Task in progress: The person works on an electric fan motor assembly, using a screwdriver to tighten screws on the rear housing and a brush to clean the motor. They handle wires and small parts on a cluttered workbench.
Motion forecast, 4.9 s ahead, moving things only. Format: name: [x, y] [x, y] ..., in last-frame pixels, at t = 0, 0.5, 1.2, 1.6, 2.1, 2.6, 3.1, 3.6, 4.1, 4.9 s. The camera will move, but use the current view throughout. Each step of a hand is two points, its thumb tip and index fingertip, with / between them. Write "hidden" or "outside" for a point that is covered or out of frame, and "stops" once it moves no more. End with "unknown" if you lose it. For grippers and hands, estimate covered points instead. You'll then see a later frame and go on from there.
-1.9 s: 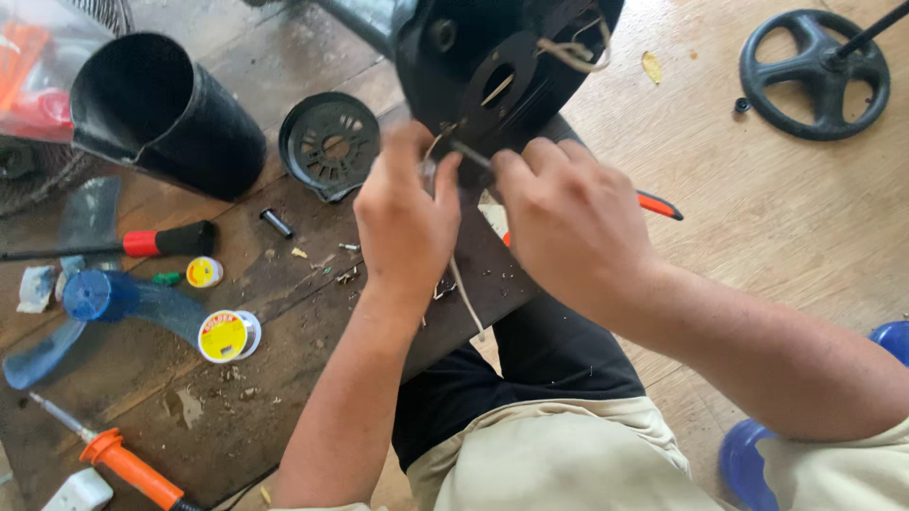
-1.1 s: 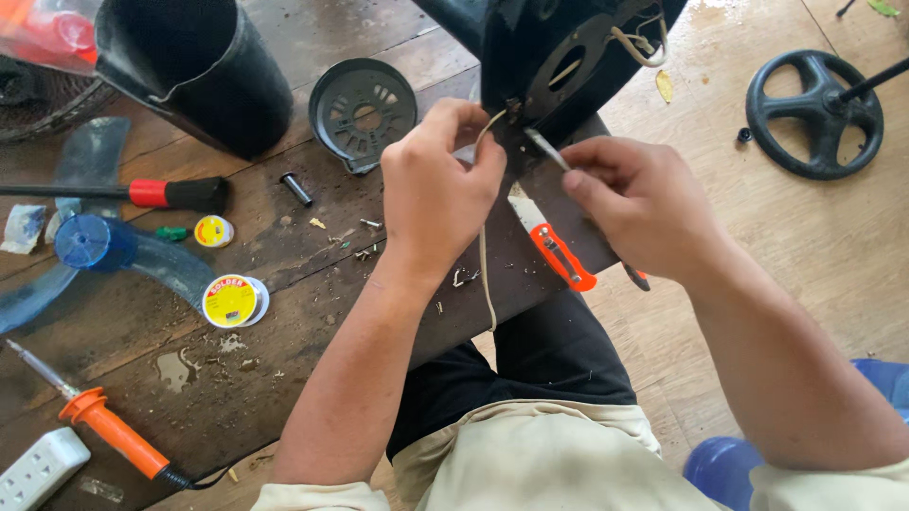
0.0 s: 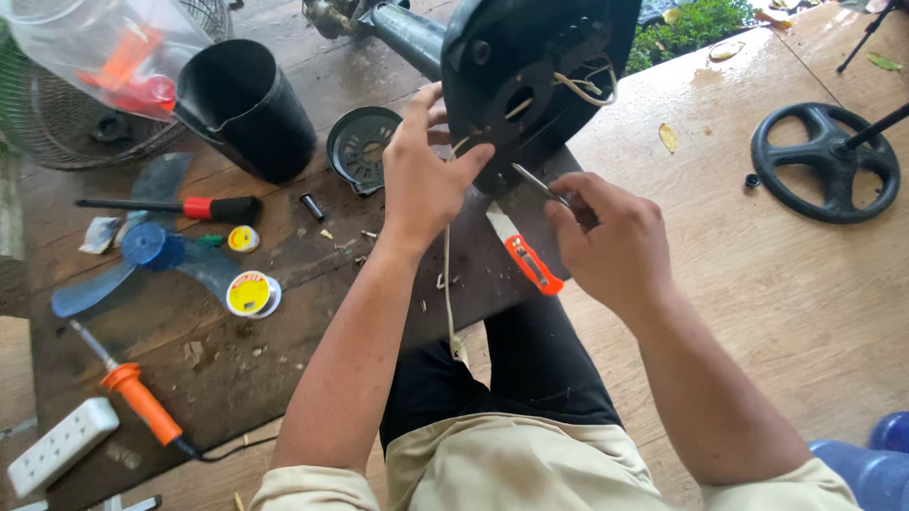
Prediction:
black fan stand with motor and cord: [476, 71] [459, 88] [446, 78] [449, 86] [444, 75] [434, 89] [440, 85] [441, 98] [450, 106] [445, 67]
metal T-handle screwdriver: [551, 194] [477, 174] [471, 195] [464, 151] [487, 167] [490, 165] [479, 183] [469, 169] [483, 200] [473, 127]
left hand: [486, 151]/[446, 83] [460, 174]/[434, 132] [445, 149]/[428, 104] [452, 151]/[426, 107] [444, 145]/[424, 100] [441, 157]/[425, 111] [449, 161]/[442, 136] [457, 173]/[469, 145] [448, 181]/[469, 157] [436, 185]/[458, 163]
right hand: [551, 208]/[555, 186] [490, 191]/[482, 170] [475, 198]/[475, 189] [471, 157]/[466, 137] [468, 156]/[464, 159] [474, 155]/[477, 163] [479, 183]/[486, 185] [464, 166]/[480, 171] [478, 199]/[480, 201] [478, 149]/[484, 137]

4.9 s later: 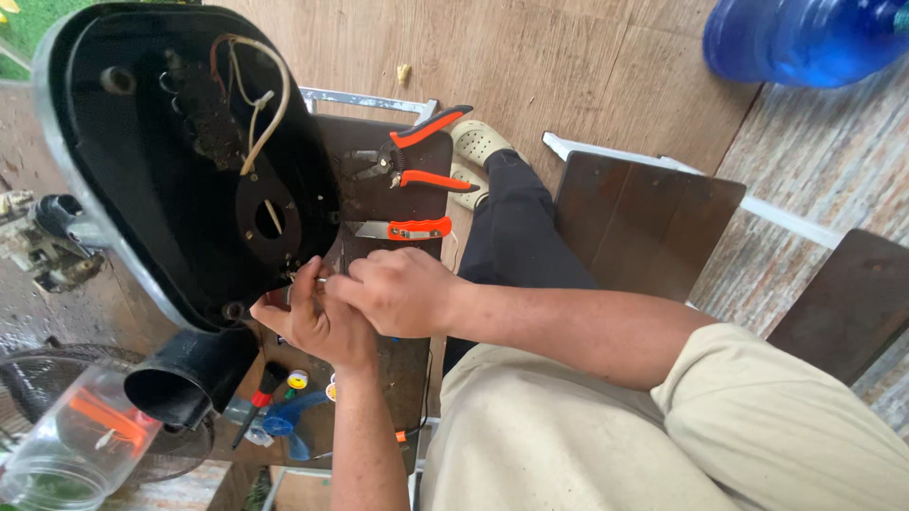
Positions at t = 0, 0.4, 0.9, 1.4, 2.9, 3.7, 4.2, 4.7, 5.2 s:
black fan stand with motor and cord: [163, 177] [186, 206] [226, 221] [218, 222] [228, 209] [237, 214] [210, 212] [195, 208] [197, 210]
metal T-handle screwdriver: [324, 282] [346, 299] [352, 294] [345, 278] [344, 268] [351, 278] [330, 273] [328, 274] [345, 272]
left hand: [325, 285]/[320, 260] [327, 294]/[322, 264] [330, 296]/[319, 282] [306, 296]/[274, 310] [303, 283]/[270, 275] [306, 282]/[273, 273] [310, 281]/[272, 262] [319, 274]/[286, 264] [324, 281]/[284, 268]
right hand: [351, 296]/[343, 284] [345, 324]/[337, 291] [361, 300]/[362, 289] [356, 280]/[352, 271] [350, 275]/[358, 266] [357, 282]/[359, 281] [343, 276]/[335, 268] [341, 277]/[331, 271] [357, 276]/[360, 264]

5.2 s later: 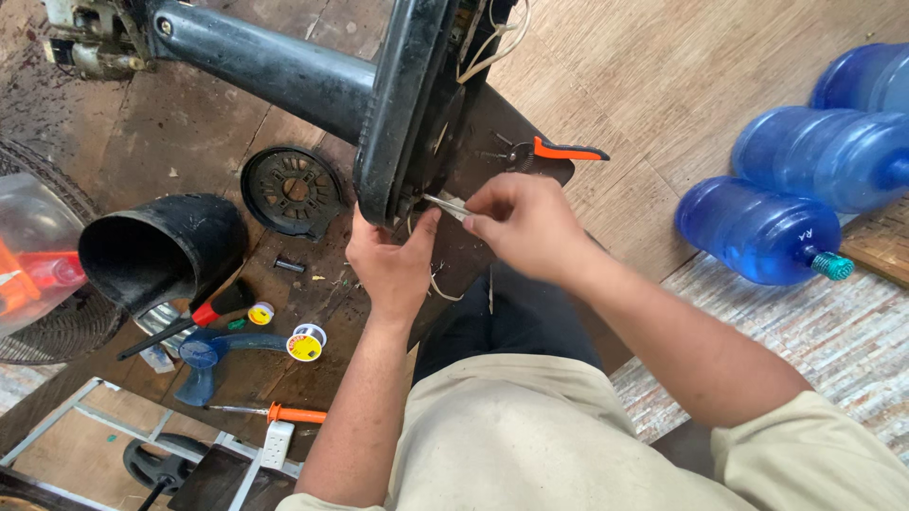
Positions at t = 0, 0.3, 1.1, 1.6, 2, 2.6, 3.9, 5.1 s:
black fan stand with motor and cord: [341, 92] [342, 95] [346, 104] [344, 104] [342, 109] [342, 103] [349, 113] [331, 141]
metal T-handle screwdriver: [457, 210] [461, 216] [454, 210] [451, 215] [468, 214] [448, 220] [477, 238] hidden
left hand: [434, 212]/[404, 184] [431, 213]/[400, 190] [435, 212]/[412, 189] [432, 212]/[408, 189] [429, 215]/[387, 179] [428, 216]/[392, 181] [415, 299]/[402, 281] [272, 129]/[293, 127]
right hand: [469, 218]/[474, 207] [463, 225]/[465, 227] [472, 223]/[467, 209] [458, 218]/[455, 217] [474, 229]/[469, 218] [465, 231]/[457, 221] [460, 289]/[440, 261] [564, 297]/[557, 269]

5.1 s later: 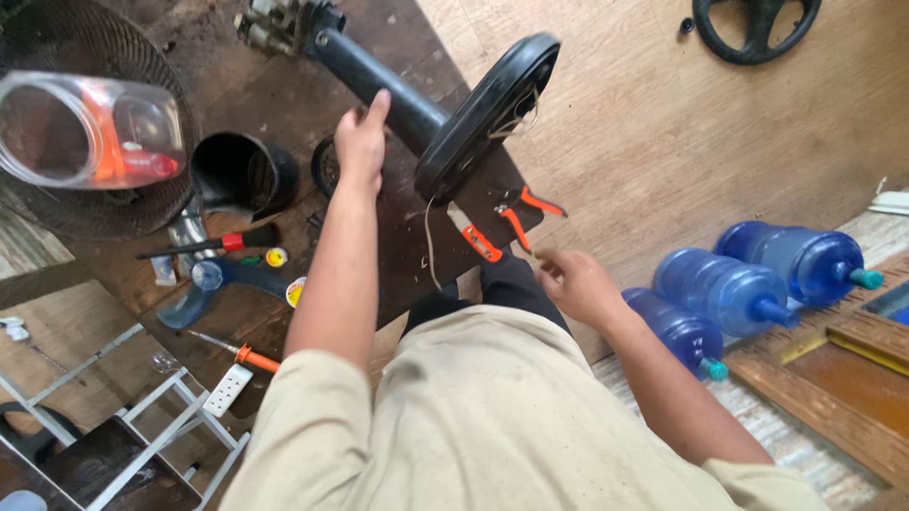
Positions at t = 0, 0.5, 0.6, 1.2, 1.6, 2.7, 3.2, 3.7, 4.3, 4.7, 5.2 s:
black fan stand with motor and cord: [419, 116] [420, 23] [438, 0] outside [384, 7] [391, 71] [377, 72] stops
black brush with red band: [213, 244] [213, 244] [213, 244] [213, 244] [213, 244] [213, 244] [213, 244] [213, 244] [208, 205] [399, 260] [606, 319]
left hand: [385, 93]/[386, 105] [381, 6]/[404, 14] outside outside [417, 22]/outside [416, 95]/[394, 100] [422, 265]/[417, 262] [320, 306]/[316, 304] [207, 237]/[204, 213] [169, 212]/[151, 185] [621, 324]/[647, 305]
right hand: [541, 275]/[539, 257] [582, 197]/[579, 186] [576, 168]/[570, 158] [618, 66]/[609, 58] [609, 126]/[604, 117] [578, 164]/[570, 154] [538, 180]/[532, 169] [489, 241]/[482, 229] [577, 253]/[578, 246] [608, 293]/[608, 285] [629, 294]/[599, 301]

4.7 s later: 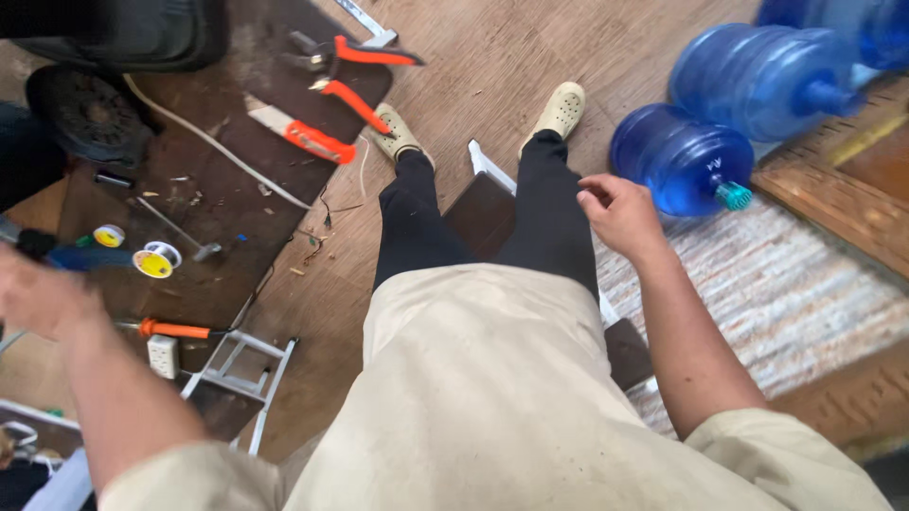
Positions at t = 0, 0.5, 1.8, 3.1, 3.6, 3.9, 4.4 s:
black fan stand with motor and cord: [107, 28] [107, 28] [107, 28] [107, 28] outside stops
black brush with red band: [331, 225] [577, 229] [602, 241] [570, 46] outside outside outside
left hand: [51, 274]/[11, 255] [590, 245]/[618, 216] [572, 92]/[610, 115] [183, 176]/[2, 119] outside outside outside
right hand: [579, 196]/[581, 184] [609, 188]/[570, 209] [624, 143]/[626, 131] [430, 39]/[405, 12] outside outside outside

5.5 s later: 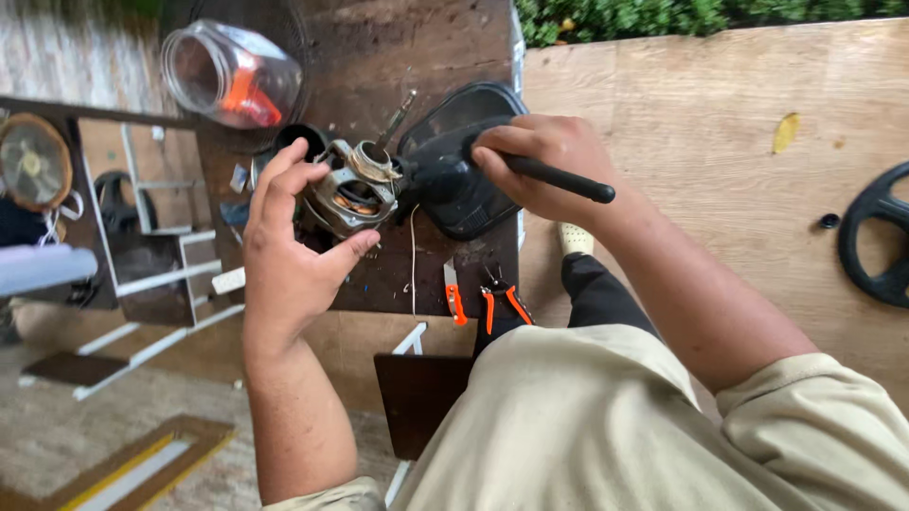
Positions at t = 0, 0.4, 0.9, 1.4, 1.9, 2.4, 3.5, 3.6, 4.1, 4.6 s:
black fan stand with motor and cord: [405, 177] [392, 175] [393, 184] [394, 209] [388, 203] [397, 195] [392, 194] [392, 183] [408, 180] [395, 195]
black brush with red band: [528, 168] [523, 161] [459, 167] [371, 147] [283, 110] [329, 79] [484, 170] [491, 191] [491, 257] [519, 149]
left hand: [376, 238]/[318, 166] [378, 231]/[301, 153] [369, 238]/[314, 162] [371, 249]/[246, 154] [380, 251]/[228, 176] [378, 252]/[241, 165] [373, 247]/[273, 154] [371, 245]/[270, 150] [374, 254]/[328, 187] [376, 255]/[330, 192]
right hand: [485, 154]/[486, 148] [450, 188]/[437, 165] [453, 176]/[467, 166] [331, 192]/[340, 165] [271, 169]/[287, 155] [309, 121]/[325, 101] [433, 169]/[427, 142] [432, 191]/[420, 185] [426, 238]/[410, 213] [413, 151]/[409, 143]

